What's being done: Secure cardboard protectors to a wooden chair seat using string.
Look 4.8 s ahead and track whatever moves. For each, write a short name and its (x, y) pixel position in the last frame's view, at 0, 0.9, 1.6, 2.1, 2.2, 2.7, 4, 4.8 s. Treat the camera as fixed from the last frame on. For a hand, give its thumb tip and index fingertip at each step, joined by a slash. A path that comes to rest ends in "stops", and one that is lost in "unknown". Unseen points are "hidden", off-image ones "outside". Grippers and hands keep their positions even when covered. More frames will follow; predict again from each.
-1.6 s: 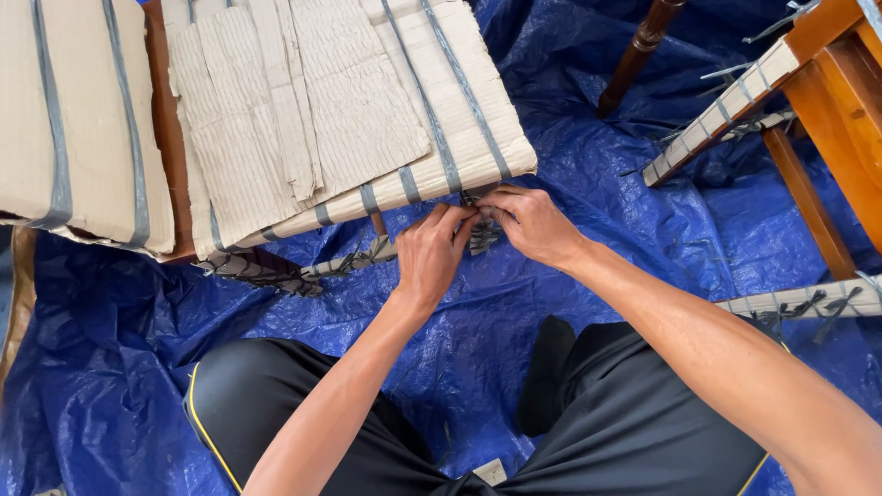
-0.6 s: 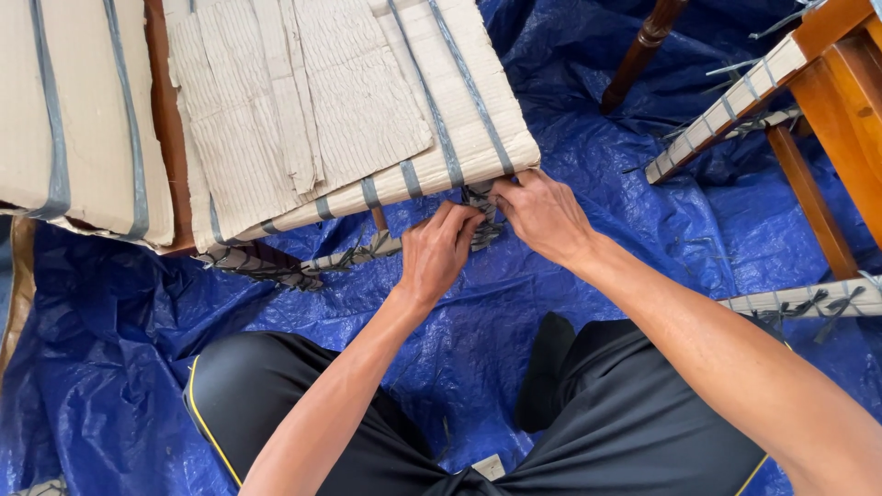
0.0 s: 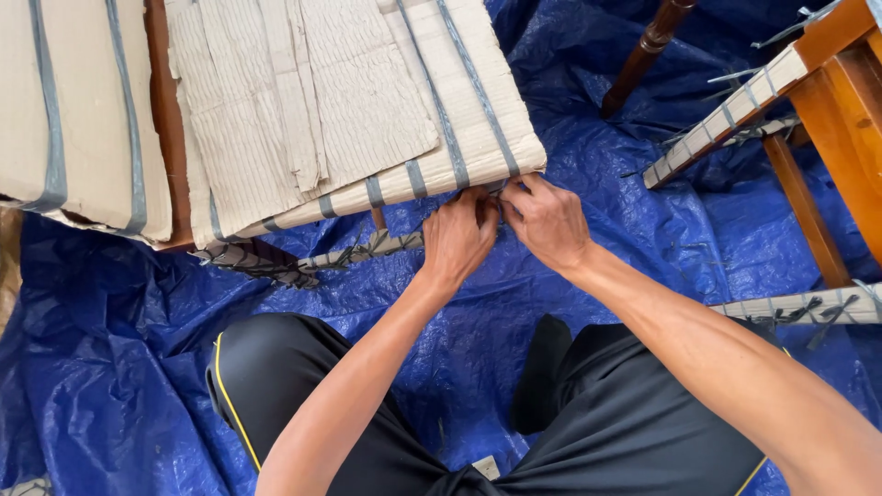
left hand: (489, 203)/(486, 199) (489, 197)/(492, 196) (462, 182)/(467, 189) (459, 181)/(465, 188) (459, 182)/(465, 186) (467, 188)/(466, 186) (472, 198)/(468, 184) (463, 187)/(459, 184)
right hand: (505, 203)/(508, 196) (503, 199)/(502, 194) (517, 178)/(519, 180) (522, 169)/(526, 164) (523, 172)/(523, 169) (490, 200)/(495, 202) (494, 187)/(494, 180) (505, 184)/(505, 177)

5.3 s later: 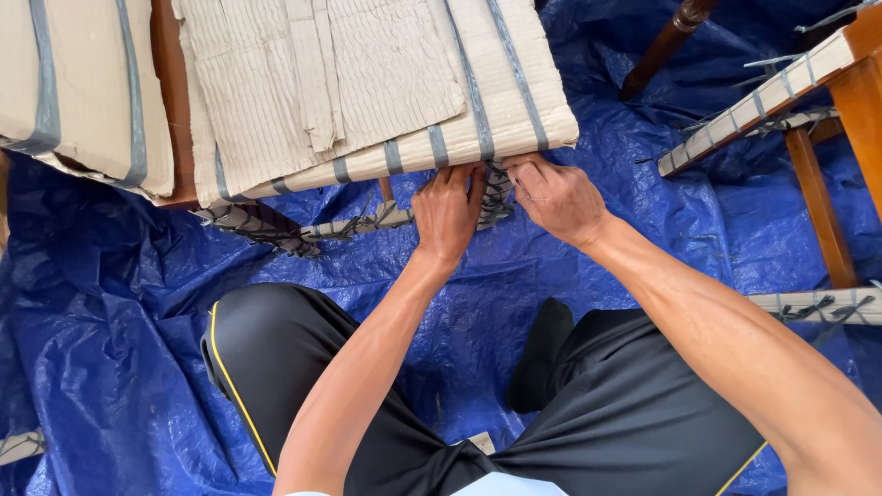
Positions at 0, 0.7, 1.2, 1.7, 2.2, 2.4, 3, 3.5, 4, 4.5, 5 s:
left hand: (480, 171)/(475, 167) (488, 188)/(483, 179) (491, 181)/(487, 175) (491, 179)/(482, 165) (482, 170)/(480, 163) (482, 171)/(483, 154) (491, 173)/(492, 158) (492, 170)/(492, 157) (499, 171)/(493, 160) (496, 159)/(494, 161) (496, 159)/(495, 166)
right hand: (514, 183)/(514, 170) (504, 172)/(498, 158) (506, 178)/(496, 162) (505, 170)/(498, 162) (502, 173)/(500, 164) (506, 174)/(506, 165) (507, 172)/(507, 164) (507, 173)/(510, 164) (508, 159)/(507, 148) (511, 153)/(518, 149) (508, 159)/(518, 160)

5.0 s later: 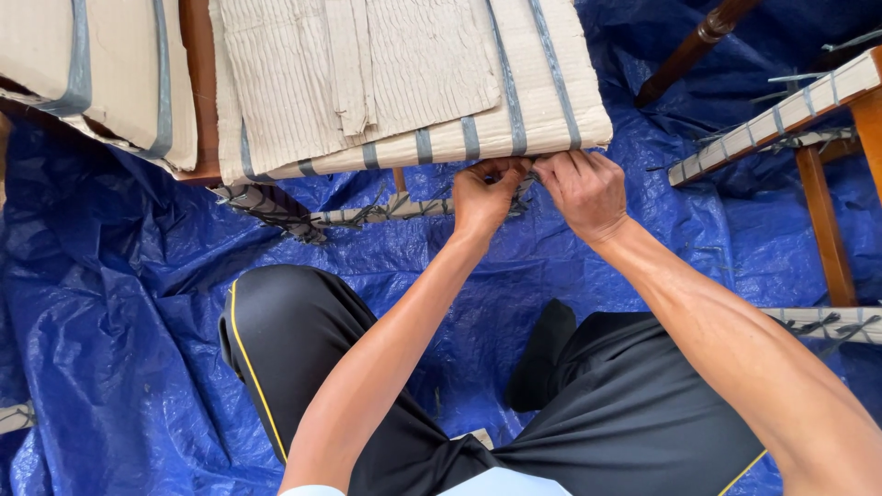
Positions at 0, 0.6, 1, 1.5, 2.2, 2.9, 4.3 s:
left hand: (523, 162)/(521, 169) (524, 162)/(523, 167) (517, 162)/(521, 165) (514, 159)/(515, 166) (513, 158)/(513, 166) (490, 167)/(500, 172) (402, 250)/(413, 251)
right hand: (537, 163)/(547, 165) (537, 164)/(544, 165) (537, 168)/(543, 164) (538, 172)/(548, 165) (536, 184)/(555, 165) (552, 202)/(565, 191) (531, 303)/(535, 291)

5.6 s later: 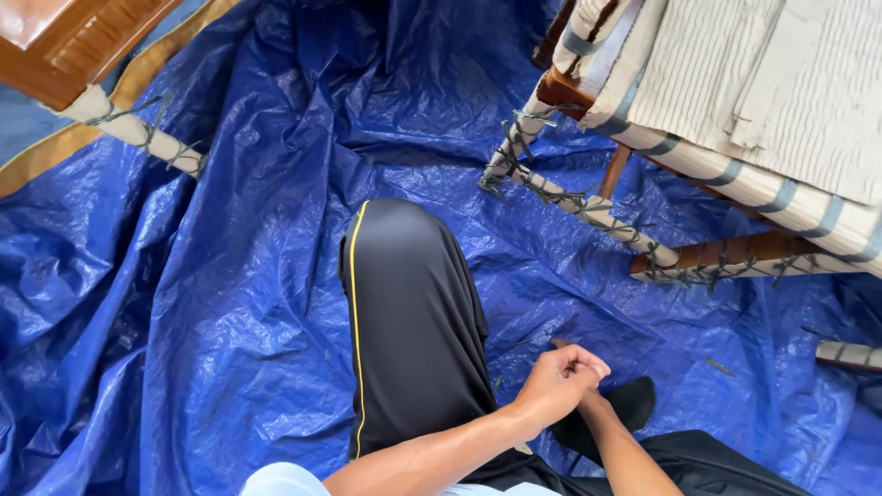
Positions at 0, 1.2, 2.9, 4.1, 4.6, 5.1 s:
loose cardboard sheet: (779, 76) (779, 76) (811, 34) hidden hidden outside
short grey plastic string: hidden hidden hidden (818, 423) (794, 413) (806, 368)
left hand: (595, 373)/(602, 372) (622, 357)/(624, 354) (726, 70)/(769, 67) unknown
right hand: (552, 364)/(553, 345) (701, 447)/(697, 428) (828, 339)/(831, 325) (773, 417)/(793, 422) (764, 414)/(792, 432) outside

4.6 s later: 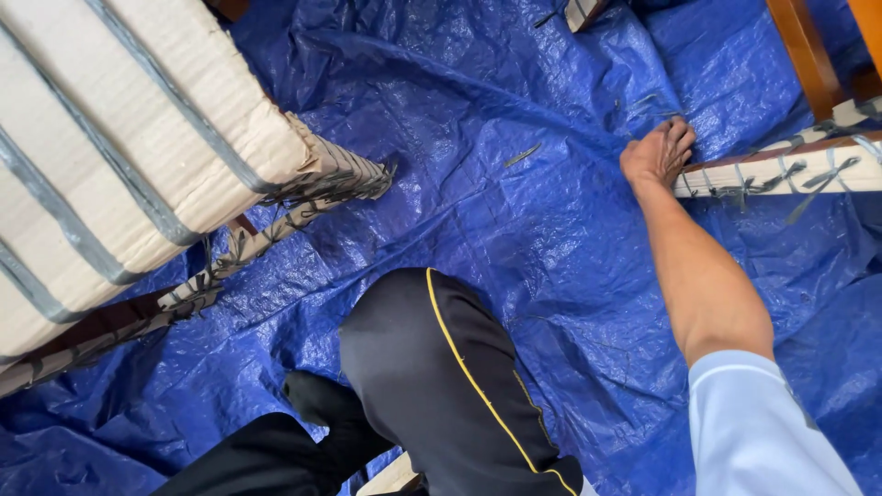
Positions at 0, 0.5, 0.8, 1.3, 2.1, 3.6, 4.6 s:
short grey plastic string: (653, 110) (531, 214) (323, 391) (153, 474) (206, 367) (409, 101) (298, 188)
right hand: (636, 143)/(670, 126) (539, 113)/(532, 74) (344, 369)/(313, 337) outside/(197, 464) (228, 372)/(258, 383) (411, 129)/(407, 127) (301, 192)/(322, 183)

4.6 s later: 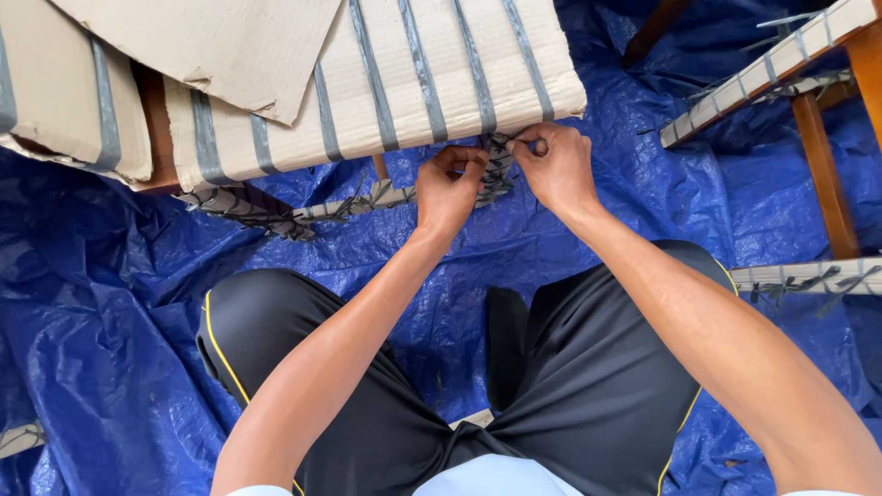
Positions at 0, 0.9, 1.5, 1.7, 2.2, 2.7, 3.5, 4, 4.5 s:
loose cardboard sheet: (220, 39) (220, 39) (220, 39) (220, 39) (222, 18) outside outside stops
short grey plastic string: (504, 143) hidden hidden hidden hidden hidden hidden outside outside
left hand: (480, 157)/(483, 156) (455, 155)/(462, 154) (458, 160)/(465, 157) (468, 171)/(475, 167) (200, 56)/(171, 35) (250, 53)/(214, 23) (302, 125)/(311, 100) (226, 175)/(229, 148) (238, 174)/(239, 153)
right hand: (511, 144)/(520, 146) (579, 111)/(564, 112) (578, 110)/(559, 113) (600, 86)/(583, 84) (604, 74)/(586, 65) (606, 70)/(588, 64) outside (403, 15)/outside (376, 55)/(368, 34)

